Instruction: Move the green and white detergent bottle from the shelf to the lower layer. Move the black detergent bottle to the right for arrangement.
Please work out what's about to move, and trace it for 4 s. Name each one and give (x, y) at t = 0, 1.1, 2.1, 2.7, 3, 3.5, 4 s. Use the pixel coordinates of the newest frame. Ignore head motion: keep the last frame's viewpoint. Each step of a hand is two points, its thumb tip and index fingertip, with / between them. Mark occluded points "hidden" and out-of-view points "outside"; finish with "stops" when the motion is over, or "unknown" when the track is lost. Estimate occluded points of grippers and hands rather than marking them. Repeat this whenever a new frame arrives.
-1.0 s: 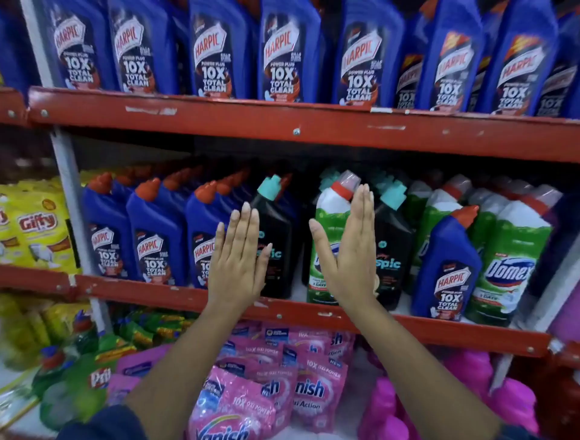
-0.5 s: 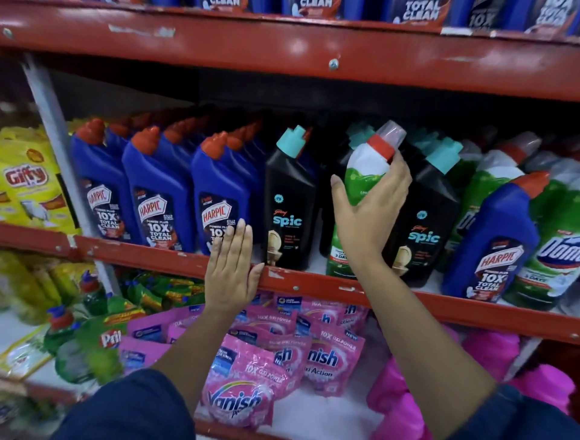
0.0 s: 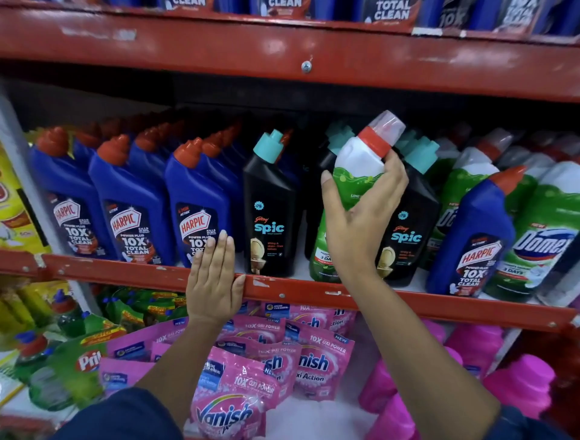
green and white Domex bottle: (351, 201) (333, 381) (330, 391) stops
black Spic bottle with teal cap: (270, 209) (270, 209) (270, 209) (270, 209) (270, 209) (308, 209) (330, 214)
right hand: (329, 174)/(381, 152) (317, 370)/(347, 352) (331, 347)/(378, 311) (267, 204)/(316, 167) (234, 188)/(283, 160) (286, 182)/(329, 166) (309, 194)/(353, 171)

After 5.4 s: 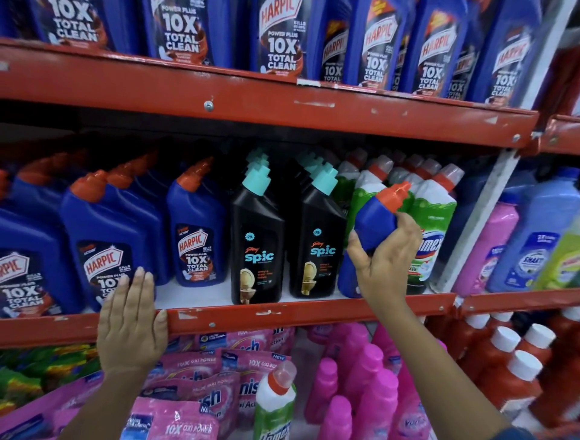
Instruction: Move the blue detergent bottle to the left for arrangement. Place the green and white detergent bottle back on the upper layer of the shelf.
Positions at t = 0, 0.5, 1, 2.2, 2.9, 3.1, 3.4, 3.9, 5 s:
green and white Domex bottle: (274, 417) (274, 417) (274, 417) (274, 417) (270, 417) (283, 407) (325, 350) (396, 229) (377, 233)
blue Harpic bottle with orange cap: (369, 240) (235, 250) (165, 238) (193, 246) stops
right hand: (355, 228)/(389, 213) (216, 237)/(257, 213) (143, 209)/(185, 193) (235, 363)/(265, 321) (257, 403)/(292, 374) (271, 389)/(305, 360) (311, 323)/(351, 294) (390, 195)/(442, 177) (369, 206)/(414, 186)

